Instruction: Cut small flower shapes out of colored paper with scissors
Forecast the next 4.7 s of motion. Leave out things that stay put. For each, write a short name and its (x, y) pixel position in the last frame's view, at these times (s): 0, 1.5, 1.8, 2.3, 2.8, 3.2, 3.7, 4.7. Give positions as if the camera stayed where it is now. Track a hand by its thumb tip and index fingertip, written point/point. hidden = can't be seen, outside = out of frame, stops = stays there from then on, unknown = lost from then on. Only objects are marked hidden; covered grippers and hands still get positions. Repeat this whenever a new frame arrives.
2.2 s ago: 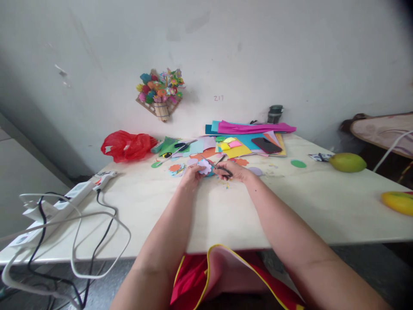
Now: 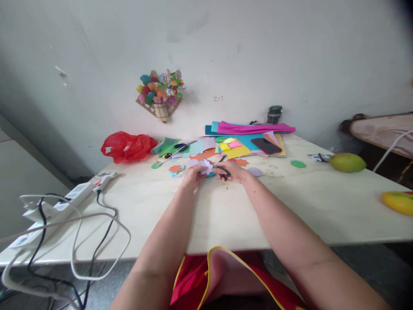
lavender paper flower: (206, 166) (207, 166) (207, 166) (208, 170) (213, 177) (210, 171) (209, 167) (199, 160)
left hand: (207, 167)/(204, 166) (208, 166)/(204, 166) (208, 167)/(203, 166) (211, 171)/(205, 171) (214, 178)/(211, 175) (212, 174)/(209, 172) (210, 169)/(202, 170) (201, 162)/(196, 164)
right hand: (208, 172)/(216, 173) (205, 170)/(215, 173) (206, 173)/(215, 173) (211, 169)/(219, 169) (212, 168)/(215, 163) (215, 168)/(216, 161) (211, 169)/(215, 164) (206, 172)/(213, 174)

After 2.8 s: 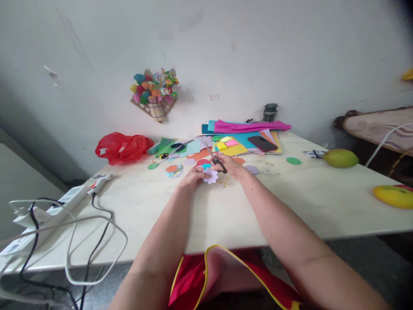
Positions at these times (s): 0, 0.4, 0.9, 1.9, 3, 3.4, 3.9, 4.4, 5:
lavender paper flower: (210, 176) (207, 171) (206, 166) (196, 159) stops
left hand: (211, 177)/(208, 175) (208, 173)/(206, 171) (207, 168)/(199, 169) (198, 162)/(192, 163) (198, 162)/(191, 165) (198, 162)/(192, 164) (198, 162)/(191, 165) (197, 163)/(193, 163) (197, 163)/(195, 161)
right hand: (209, 167)/(212, 162) (212, 167)/(213, 160) (208, 168)/(212, 163) (203, 172)/(210, 173) stops

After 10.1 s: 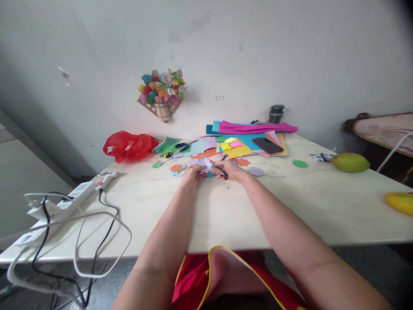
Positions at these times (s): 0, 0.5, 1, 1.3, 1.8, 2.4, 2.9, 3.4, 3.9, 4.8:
lavender paper flower: (205, 164) (207, 167) (214, 176) (214, 172) (209, 168) (203, 161) stops
left hand: (206, 166)/(202, 165) (209, 168)/(205, 168) (215, 177)/(212, 176) (215, 175)/(212, 173) (212, 168)/(207, 168) (205, 162)/(199, 163) (203, 163)/(200, 162) stops
right hand: (205, 173)/(214, 173) (208, 168)/(218, 169) (213, 170)/(216, 163) (215, 168)/(216, 161) (209, 166)/(215, 161) (208, 169)/(216, 172) (206, 173)/(217, 174) (206, 173)/(216, 174) (206, 172)/(216, 174) (207, 175)/(216, 175)

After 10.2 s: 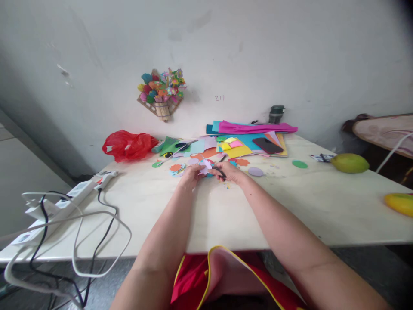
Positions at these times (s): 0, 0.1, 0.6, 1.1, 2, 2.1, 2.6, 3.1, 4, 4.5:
right hand: (203, 172)/(213, 174) (203, 173)/(213, 174) (204, 175)/(212, 174) (207, 168)/(214, 166) (210, 169)/(213, 162) (208, 170)/(212, 163) (206, 170)/(213, 173) stops

